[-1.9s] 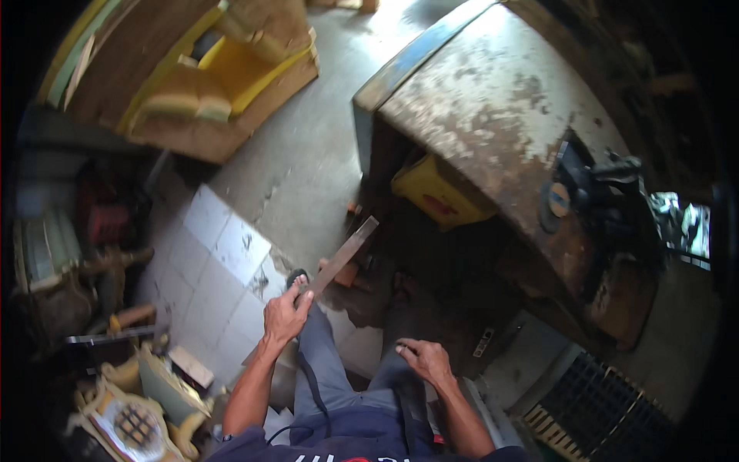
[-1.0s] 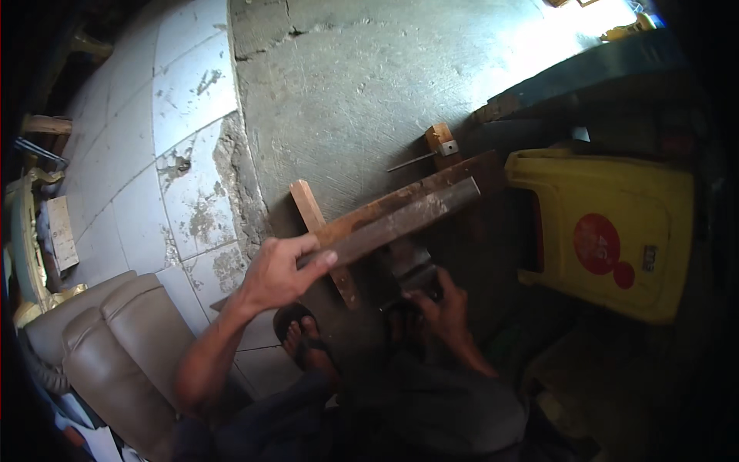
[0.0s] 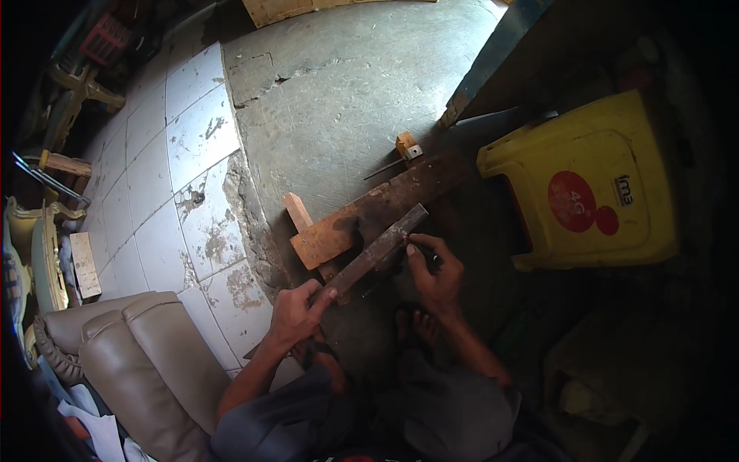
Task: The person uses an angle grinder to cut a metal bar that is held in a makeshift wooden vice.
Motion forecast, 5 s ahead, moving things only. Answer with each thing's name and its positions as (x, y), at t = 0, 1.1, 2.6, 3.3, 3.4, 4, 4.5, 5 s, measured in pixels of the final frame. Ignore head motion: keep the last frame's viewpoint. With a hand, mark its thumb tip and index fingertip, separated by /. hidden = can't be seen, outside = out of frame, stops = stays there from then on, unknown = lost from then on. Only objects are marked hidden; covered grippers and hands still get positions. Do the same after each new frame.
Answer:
long rusty flat metal bar: (342, 282) (345, 274) (346, 279) (350, 280) (350, 280) (350, 279) (318, 227) (369, 178)
left hand: (333, 292)/(319, 300) (344, 278)/(325, 282) (343, 281)/(323, 285) (345, 282)/(324, 290) (345, 283)/(325, 290) (345, 282)/(327, 288) (320, 225)/(298, 230) (388, 191)/(367, 175)
right hand: (414, 250)/(414, 238) (421, 248)/(420, 238) (416, 248)/(414, 239) (415, 254)/(416, 243) (415, 254)/(416, 243) (433, 246)/(434, 235) (486, 322)/(501, 311) (497, 329)/(512, 325)

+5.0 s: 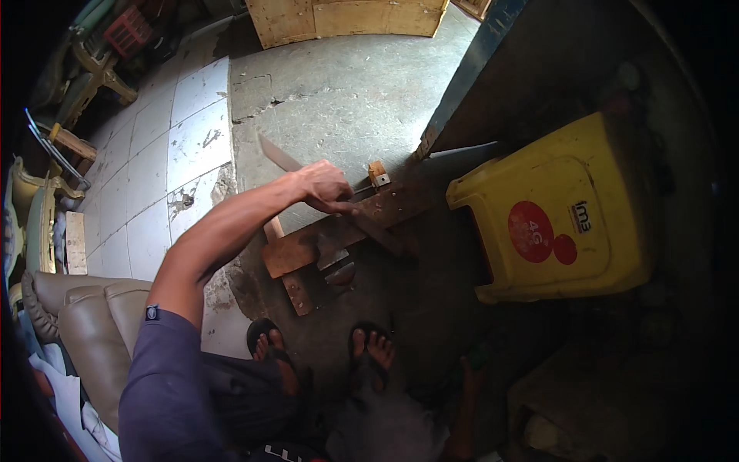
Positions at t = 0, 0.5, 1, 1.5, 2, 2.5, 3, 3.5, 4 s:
long rusty flat metal bar: (336, 201) (370, 217) (372, 213) (372, 213) (372, 213) (372, 213) (304, 154) (287, 205) (202, 231)
green angle grinder: (483, 352) (447, 360) (491, 331) (502, 328) (496, 325) (474, 354) (456, 352) (461, 327) (465, 339)
wooden stand with metal vise: (346, 228) (346, 228) (346, 228) (346, 228) (346, 228) (346, 228) (346, 228) (334, 231) (313, 197)
left hand: (350, 214)/(334, 198) (380, 210)/(391, 184) (452, 385)/(446, 341) (435, 389)/(451, 337) (438, 380)/(448, 334) (349, 158)/(330, 161) (266, 108)/(269, 111) (362, 230)/(352, 184) (331, 186)/(314, 145)
right hand: (460, 358)/(478, 356) (443, 364)/(449, 354) (480, 347)/(484, 318) (499, 338)/(496, 306) (492, 330)/(493, 301) (457, 364)/(468, 345) (441, 363)/(450, 347) (445, 346)/(458, 326) (446, 354)/(464, 333)

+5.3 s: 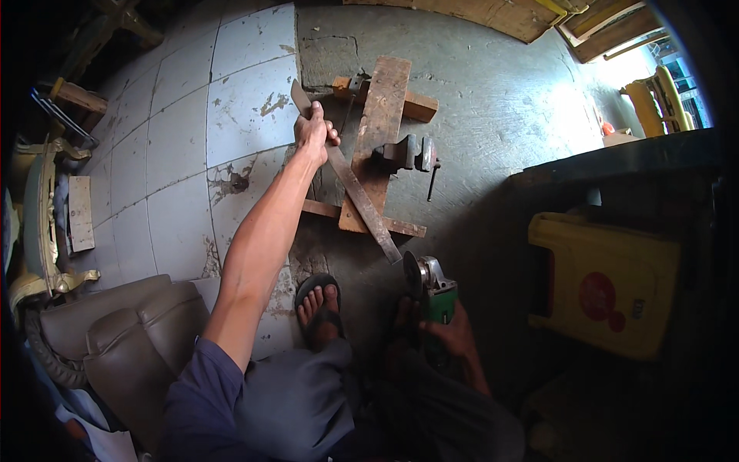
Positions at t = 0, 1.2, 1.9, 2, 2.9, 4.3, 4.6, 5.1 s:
long rusty flat metal bar: (342, 167) (351, 174) stops
green angle grinder: (439, 305) (434, 315) (430, 316) (430, 316) (428, 317) (434, 314) stops
left hand: (318, 100)/(323, 116) (330, 94)/(330, 114) (340, 92)/(335, 113) (341, 92)/(335, 113) (336, 95)/(335, 117) (338, 96)/(337, 118) (339, 97)/(340, 118) (339, 96)/(345, 120)

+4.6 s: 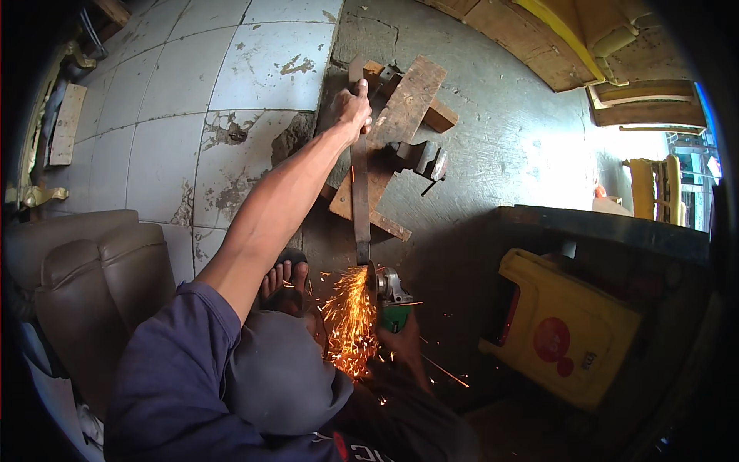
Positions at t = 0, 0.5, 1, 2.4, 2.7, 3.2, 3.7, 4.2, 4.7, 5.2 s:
green angle grinder: (395, 314) (398, 316) (398, 313) (399, 311) (399, 311) (400, 313) (435, 320) (427, 319) stops
left hand: (369, 82)/(362, 102) (370, 81)/(367, 105) (372, 81)/(362, 101) (371, 81)/(368, 101) (372, 82)/(368, 102) (369, 80)/(361, 101) (359, 81)/(362, 104) (351, 88)/(348, 107) stops
right hand: (377, 328)/(398, 303) (379, 329)/(396, 307) (379, 327)/(398, 300) (378, 325)/(397, 303) (377, 326)/(395, 303) (381, 328)/(401, 301) (418, 338)/(438, 312) (412, 335)/(427, 310) stops

